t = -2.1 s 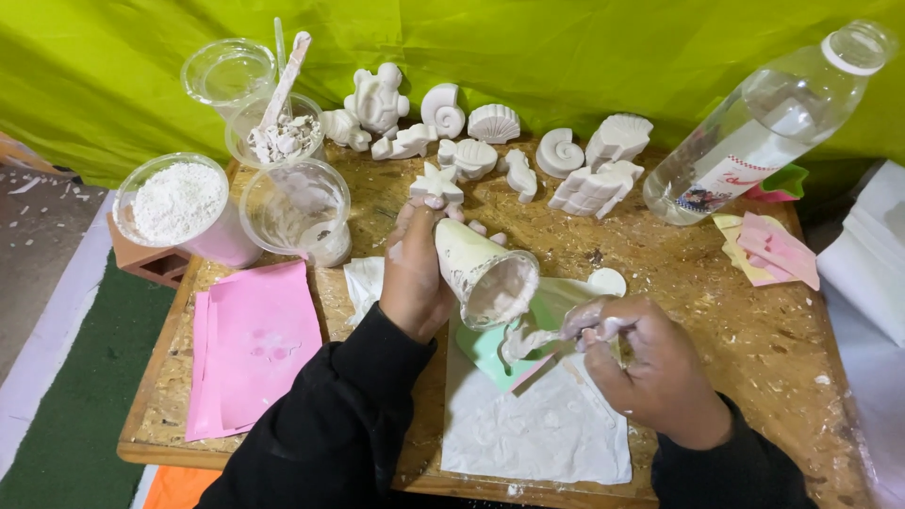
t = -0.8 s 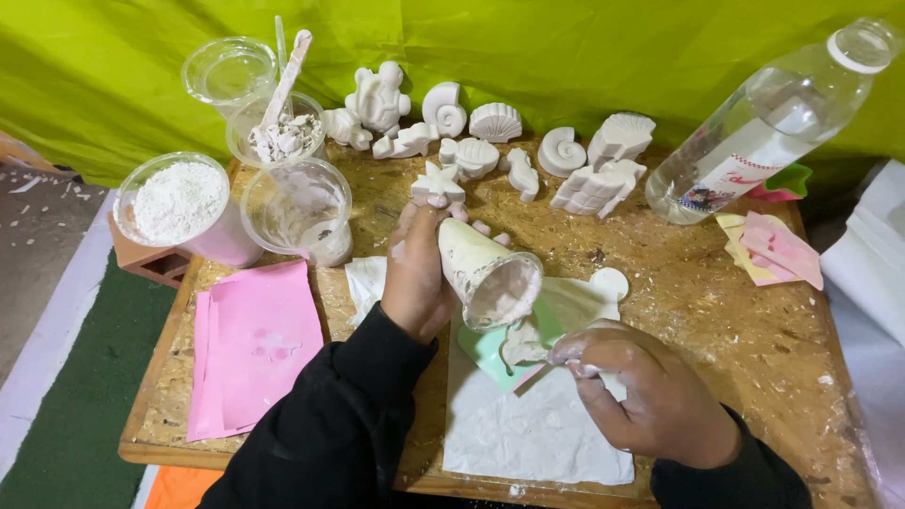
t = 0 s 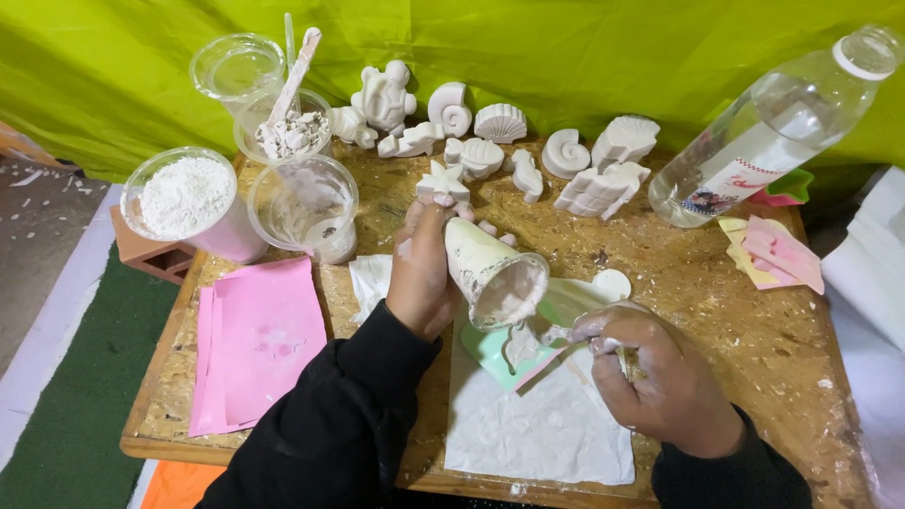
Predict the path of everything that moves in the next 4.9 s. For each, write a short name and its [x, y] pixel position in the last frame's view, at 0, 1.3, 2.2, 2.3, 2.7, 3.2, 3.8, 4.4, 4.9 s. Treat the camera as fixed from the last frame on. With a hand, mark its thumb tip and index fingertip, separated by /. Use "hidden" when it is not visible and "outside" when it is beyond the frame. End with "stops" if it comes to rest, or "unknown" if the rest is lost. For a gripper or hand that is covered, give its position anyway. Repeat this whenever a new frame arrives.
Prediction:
small plaster-coated plastic cup: [495, 273] [513, 284] [515, 303] [514, 302] [513, 302] [503, 286] [504, 283] [503, 285] [495, 273]
plaster-coated spoon: [568, 335] [562, 310] [558, 332] [552, 333] [558, 334] [563, 324] [577, 320] [571, 335] [573, 333]
left hand: [454, 204]/[449, 204] [476, 222]/[472, 230] [495, 232]/[481, 221] [491, 232]/[476, 215] [493, 225]/[482, 211] [475, 211]/[459, 201] [471, 211]/[457, 202] [469, 210]/[456, 203] [461, 204]/[448, 202]
right hand: [601, 350]/[607, 342] [578, 349]/[592, 368] [584, 340]/[586, 350] [578, 343]/[572, 327] [587, 337]/[595, 349] [608, 340]/[593, 352] [625, 328]/[657, 349] [603, 334]/[610, 358] [587, 339]/[575, 334]

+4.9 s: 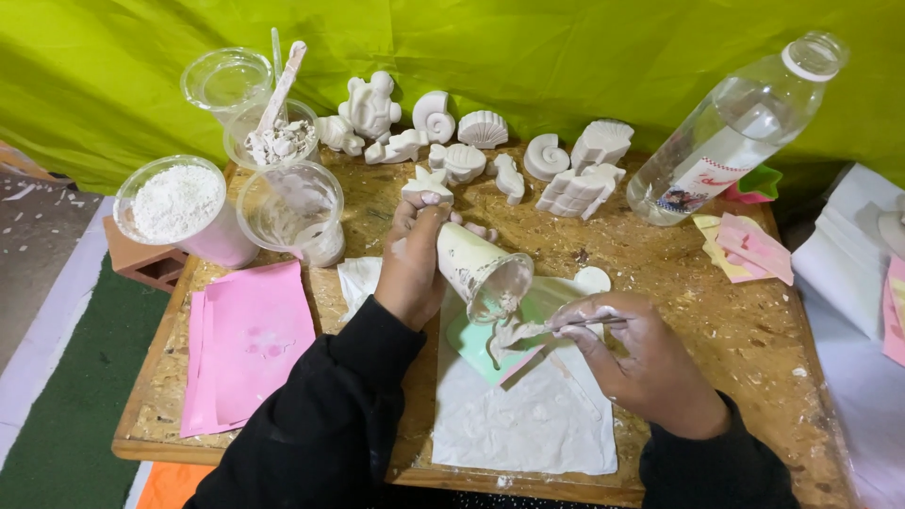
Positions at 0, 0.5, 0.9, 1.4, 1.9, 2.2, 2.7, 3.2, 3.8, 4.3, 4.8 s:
small plaster-coated plastic cup: [482, 271] [483, 268] [483, 268] [465, 267] [482, 270] [494, 292] [477, 292] [456, 261] [454, 260] [472, 240] [494, 238]
plaster-coated spoon: [557, 327] [561, 325] [565, 324] [580, 322] [562, 299] [547, 315] [549, 326] [597, 321] [556, 335] [554, 335] [557, 326]
left hand: [448, 205]/[435, 204] [448, 206]/[434, 207] [446, 206]/[434, 207] [440, 202]/[437, 213] [402, 190]/[431, 213] [418, 198]/[456, 237] [409, 190]/[437, 216] [373, 181]/[414, 214] [372, 180]/[411, 214] [382, 188]/[419, 188] [446, 197]/[451, 197]
right hand: [570, 332]/[559, 327] [568, 331]/[560, 327] [574, 329]/[562, 329] [609, 331]/[625, 303] [594, 328]/[608, 313] [537, 333]/[546, 331] [568, 337]/[575, 337] [659, 318]/[696, 312] [582, 339]/[578, 326] [581, 349]/[577, 341] [583, 333]/[578, 323]

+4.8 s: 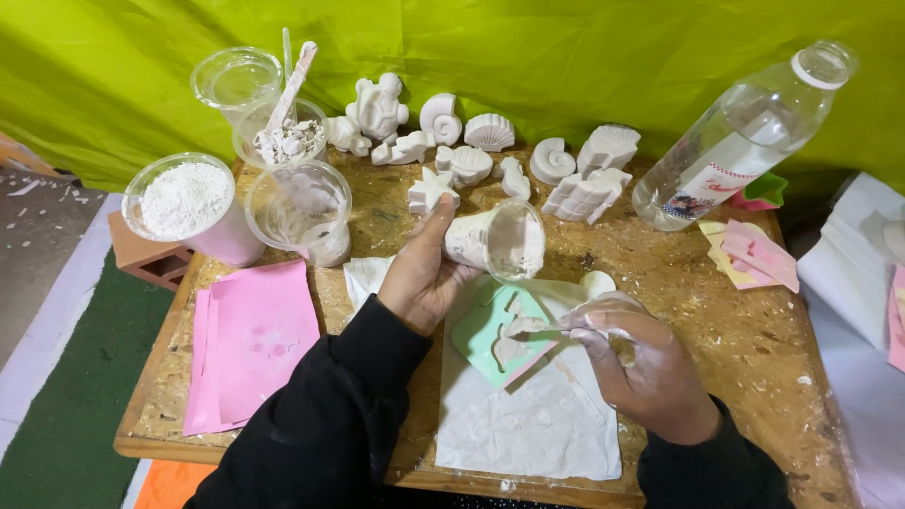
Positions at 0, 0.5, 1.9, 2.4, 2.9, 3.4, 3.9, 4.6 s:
small plaster-coated plastic cup: [496, 240] [475, 203] [481, 189] [478, 212] [480, 214] [481, 216] [480, 217] [508, 243]
plaster-coated spoon: [559, 328] [562, 330] [563, 303] [564, 300] [565, 304] [563, 303] [562, 306] [599, 253]
left hand: [449, 199]/[454, 199] [437, 208]/[460, 203] [510, 236]/[491, 188] [508, 259]/[482, 191] [509, 256]/[480, 190] [505, 257]/[481, 197] [500, 256]/[476, 192] [511, 272]/[517, 214]
right hand: [584, 335]/[580, 326] [590, 337]/[593, 319] [609, 278]/[617, 245] [611, 271]/[624, 241] [610, 276]/[613, 244] [602, 274]/[606, 244] [604, 277]/[606, 244] [661, 253]/[676, 228]

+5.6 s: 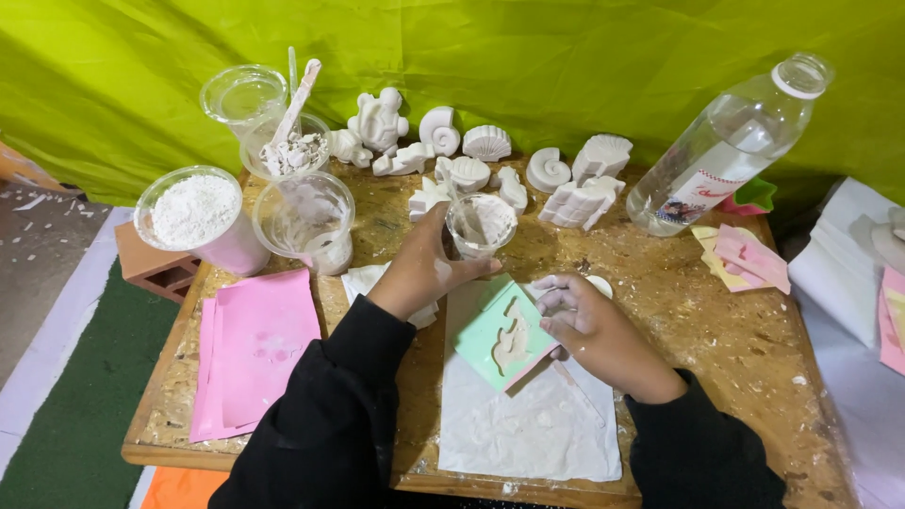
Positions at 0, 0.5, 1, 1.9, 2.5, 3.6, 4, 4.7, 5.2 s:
green and pink silicone mold: [506, 334] [523, 335] [524, 337] [526, 340] [531, 347] [537, 333] [522, 338] stops
left hand: [486, 267]/[458, 216] [486, 298]/[444, 257] [490, 341]/[470, 329] [489, 339]/[478, 329] [485, 340]/[479, 339] [492, 334]/[478, 331] [480, 337]/[475, 338] stops
right hand: [547, 325]/[542, 283] [566, 322]/[559, 294] [567, 340]/[549, 302] [572, 341]/[555, 308] [575, 345]/[561, 313] [593, 331]/[605, 321] [566, 343]/[578, 336] stops

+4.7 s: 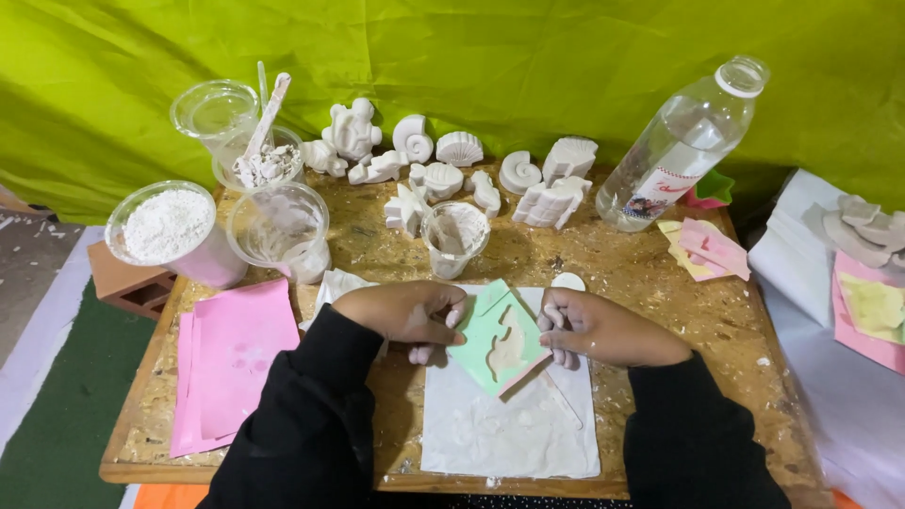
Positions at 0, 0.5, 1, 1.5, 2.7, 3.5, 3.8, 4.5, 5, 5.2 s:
green and pink silicone mold: [499, 338] [500, 341] [499, 349] [504, 349] [493, 378] stops
pink paper sheet with stains: [246, 358] [246, 358] [246, 358] [246, 358] [246, 358] [246, 358] [249, 334] [177, 368] [196, 375] [208, 383]
left hand: [461, 340]/[452, 338] [460, 343]/[450, 338] [461, 346]/[452, 340] [465, 351]/[461, 343] [455, 311]/[447, 322] [238, 357]/[206, 330] [292, 370]/[182, 307] [172, 389]/[148, 421] [179, 383]/[148, 401] [103, 392]/[171, 389]
right hand: [546, 340]/[553, 332] [541, 342]/[557, 328] [541, 350]/[554, 336] [550, 353]/[547, 340] [559, 302]/[561, 287] [559, 311]/[548, 269] [548, 329]/[536, 283] [559, 303]/[552, 266] [560, 291]/[560, 257] [566, 293]/[564, 254]

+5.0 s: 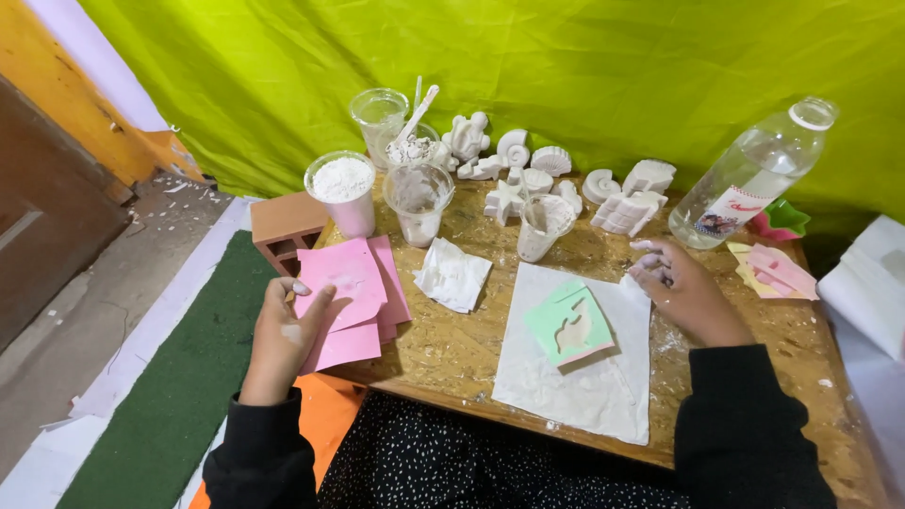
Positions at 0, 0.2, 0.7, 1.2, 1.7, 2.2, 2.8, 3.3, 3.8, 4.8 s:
pink paper sheet with stains: [341, 284] [350, 290] [348, 293] [385, 298] stops
plain pink paper sheet: [344, 344] [344, 344] [344, 344] [344, 344] [338, 268] [313, 207] [620, 280] [670, 345] [650, 351] [611, 396]
left hand: [326, 290]/[302, 300] [286, 278]/[319, 294] [324, 308]/[302, 269] [313, 299]/[302, 248] [326, 284]/[305, 280] [246, 217]/[241, 230] [575, 248]/[565, 247] [566, 301]/[551, 299] [555, 297]/[556, 282] [554, 292]/[559, 282]
right hand: [631, 271]/[633, 248] [635, 277]/[637, 247] [631, 275]/[633, 248] [630, 276]/[637, 249] [625, 278]/[626, 250] [624, 277]/[625, 249] [636, 366]/[648, 300] [712, 378]/[712, 363] [693, 353]/[677, 337] [655, 394]/[644, 374]

